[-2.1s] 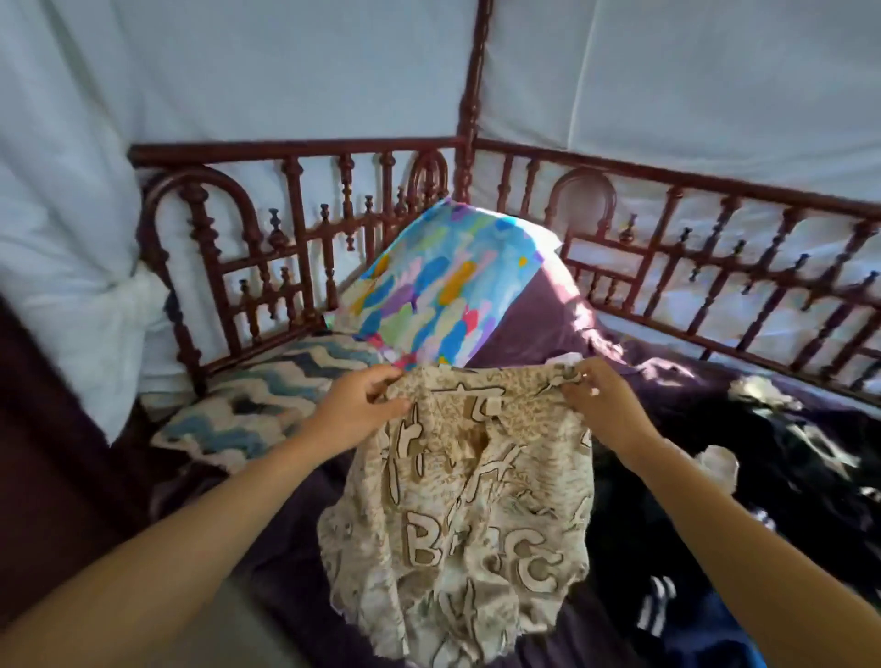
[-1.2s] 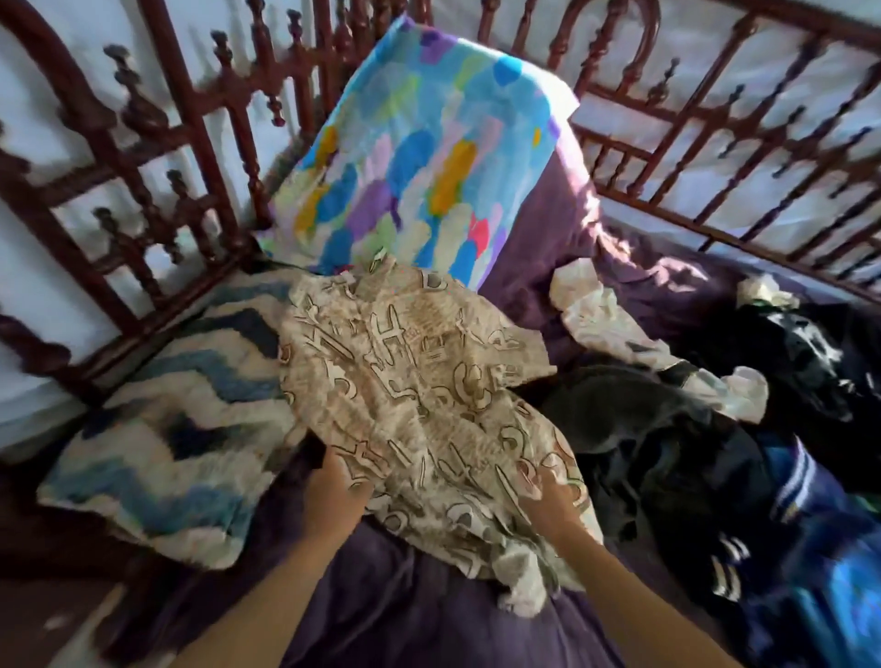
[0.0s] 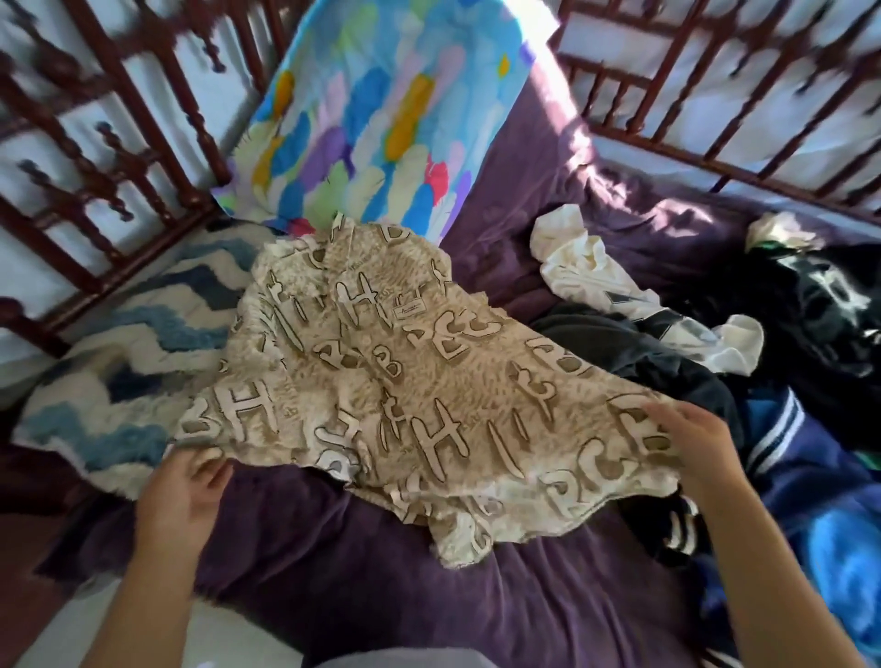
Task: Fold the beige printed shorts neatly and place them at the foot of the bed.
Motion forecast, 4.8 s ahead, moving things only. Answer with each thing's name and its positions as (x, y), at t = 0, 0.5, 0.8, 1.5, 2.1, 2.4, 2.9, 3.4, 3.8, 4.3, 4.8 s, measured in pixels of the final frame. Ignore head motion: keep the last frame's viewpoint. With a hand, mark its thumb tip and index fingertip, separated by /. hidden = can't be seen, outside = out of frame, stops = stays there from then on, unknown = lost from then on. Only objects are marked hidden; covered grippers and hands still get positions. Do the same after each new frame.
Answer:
beige letter-print shorts: (413, 386) (424, 398) (428, 398) (433, 408) (423, 412) (423, 415) (432, 454) (426, 452) (436, 458) stops
left hand: (209, 436)/(208, 430) (348, 505)/(321, 508) (353, 493)/(314, 506) (422, 480)/(442, 481) (397, 547)/(405, 509) (402, 539)/(402, 535) (394, 643)/(399, 640) (406, 561)/(417, 550) (427, 543)/(417, 548) (435, 548)/(427, 545) (436, 545)/(429, 545)
right hand: (639, 405)/(635, 417) (526, 548)/(542, 536) (453, 556)/(475, 548) (634, 518)/(650, 500) (491, 639)/(486, 644) (480, 637)/(487, 640) outside (530, 651)/(549, 662) outside (566, 583)/(593, 584) (593, 625)/(638, 647)

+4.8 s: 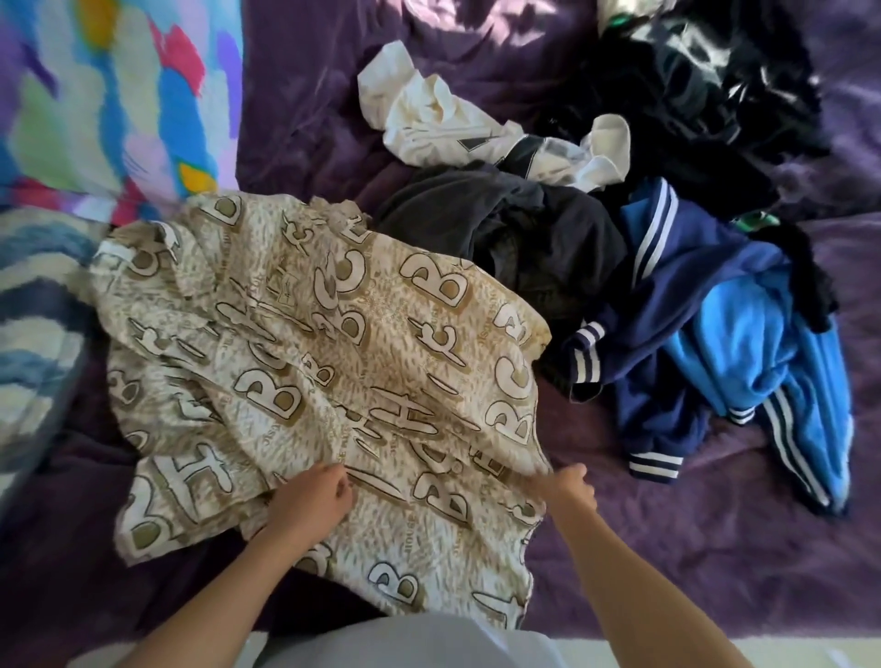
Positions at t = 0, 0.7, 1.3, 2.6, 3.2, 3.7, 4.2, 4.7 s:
beige letter-print shorts: (328, 399) (310, 398) (250, 409) (219, 416) (256, 399) (279, 388) (275, 356) (293, 325)
left hand: (352, 480)/(348, 482) (188, 487)/(156, 487) outside/(9, 519) outside (69, 431)/(55, 398) (31, 400)/(51, 382) (203, 255)/(204, 232) (255, 201)/(258, 207)
right hand: (530, 477)/(575, 475) (313, 344)/(320, 311) (82, 616)/(53, 550) (204, 539)/(127, 498) (216, 500)/(209, 496) (189, 506)/(201, 521) (339, 237)/(337, 247) (363, 214)/(371, 219)

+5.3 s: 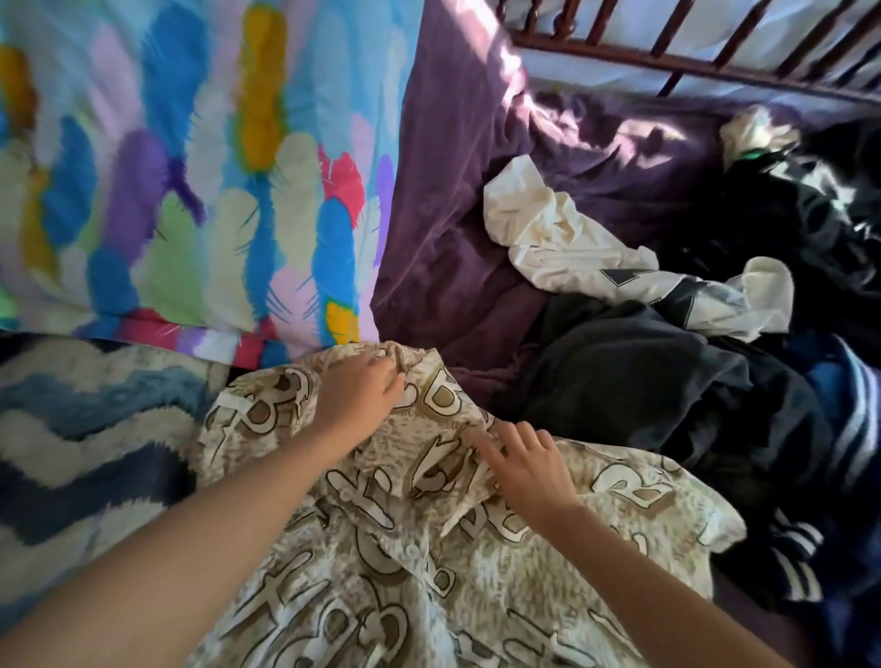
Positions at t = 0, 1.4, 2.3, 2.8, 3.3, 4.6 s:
beige letter-print shorts: (447, 537) (409, 553) (481, 598) (478, 608) (477, 614) outside
left hand: (399, 366)/(382, 382) (203, 532)/(210, 542) outside outside outside/(282, 665) outside
right hand: (518, 515)/(480, 457) (339, 339)/(350, 326) (523, 405)/(498, 381) (449, 416)/(411, 399) (478, 389)/(504, 360) (784, 593)/(757, 574)

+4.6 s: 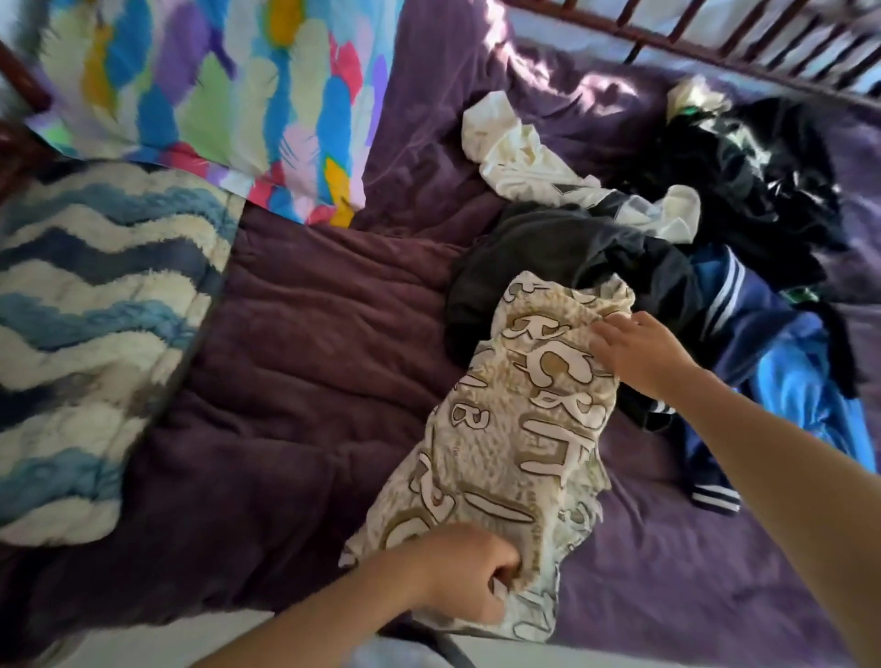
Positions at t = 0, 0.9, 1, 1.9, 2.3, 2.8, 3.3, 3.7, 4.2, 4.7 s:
beige letter-print shorts: (502, 455) (524, 468) (524, 468) (524, 493) (531, 487) (589, 508) (556, 429) (541, 418) (612, 441) outside
left hand: (500, 593)/(494, 579) (431, 544)/(406, 490) (432, 560)/(413, 523) (362, 593)/(487, 531) (453, 585)/(477, 584) (539, 540)/(566, 572) (554, 428)/(553, 370) (478, 487)/(528, 446) (597, 468)/(600, 470) (853, 578)/outside
right hand: (636, 370)/(619, 356) (514, 576)/(522, 546) (486, 650)/(508, 581) (558, 655)/(555, 613) (571, 642)/(561, 597) (661, 567)/(660, 555) (584, 475)/(609, 447) (536, 520)/(545, 460) (623, 539)/(643, 511) outside

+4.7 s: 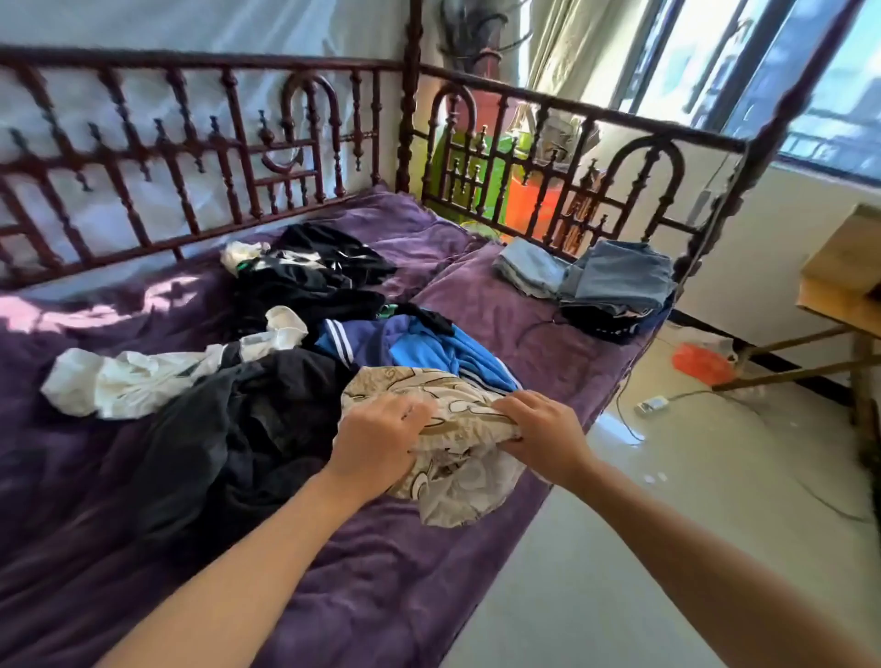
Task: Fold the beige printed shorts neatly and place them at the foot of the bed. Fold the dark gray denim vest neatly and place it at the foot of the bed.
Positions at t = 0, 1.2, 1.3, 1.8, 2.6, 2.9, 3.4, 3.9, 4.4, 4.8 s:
beige letter-print shorts: (440, 434) (589, 324) (584, 320) (569, 212) (533, 253) (531, 256) (531, 256) hidden hidden hidden
left hand: (399, 447)/(424, 413) (591, 288)/(597, 276) (583, 281)/(586, 274) (563, 195)/(569, 191) (504, 265)/(494, 251) (502, 261)/(484, 246) (523, 280)/(497, 261) (623, 504)/(597, 524) (471, 543)/(420, 564) (383, 564)/(334, 579)
right hand: (500, 459)/(493, 418) (624, 302)/(617, 294) (615, 296)/(613, 292) (589, 221)/(596, 214) (537, 260)/(531, 253) (539, 257)/(529, 253) (532, 252)/(510, 239) (555, 375)/(523, 364) (436, 415)/(401, 400) (379, 469)/(345, 457)

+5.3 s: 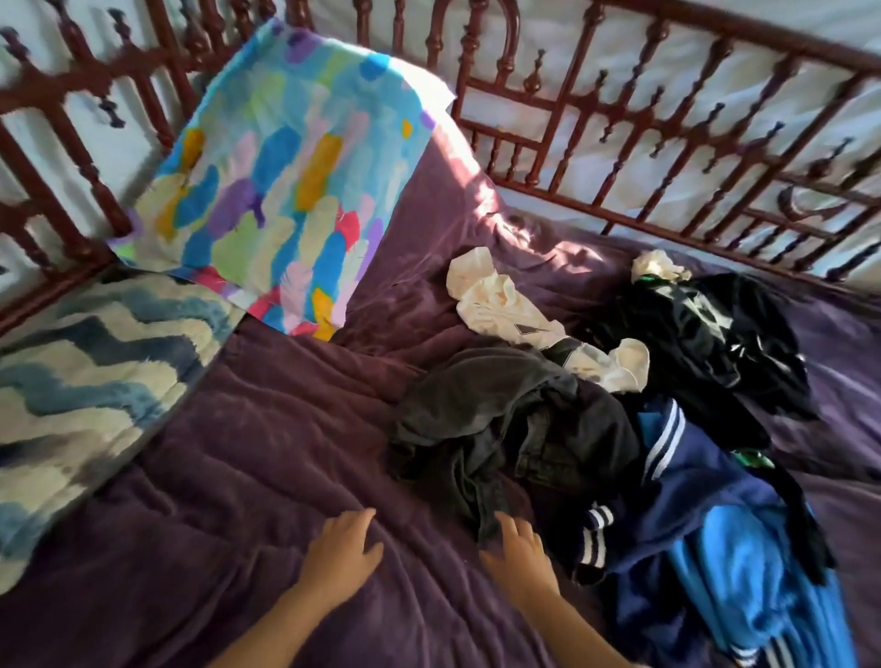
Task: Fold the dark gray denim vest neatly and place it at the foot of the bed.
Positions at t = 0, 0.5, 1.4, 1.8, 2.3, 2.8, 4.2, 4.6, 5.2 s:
dark gray denim vest: (512, 427) (511, 426) (515, 430) (450, 439) (465, 362) (431, 463) (446, 462) (452, 484) (517, 485)
left hand: (385, 532)/(373, 495) (462, 422)/(451, 380) (424, 454)/(423, 442) (362, 337)/(374, 324) unknown
right hand: (479, 548)/(495, 507) (559, 426)/(586, 396) (612, 481)/(614, 456) (557, 450)/(554, 421) outside (591, 386)/(613, 349) (366, 426)/(357, 419) (403, 436)/(400, 424) (810, 228)/(780, 196)

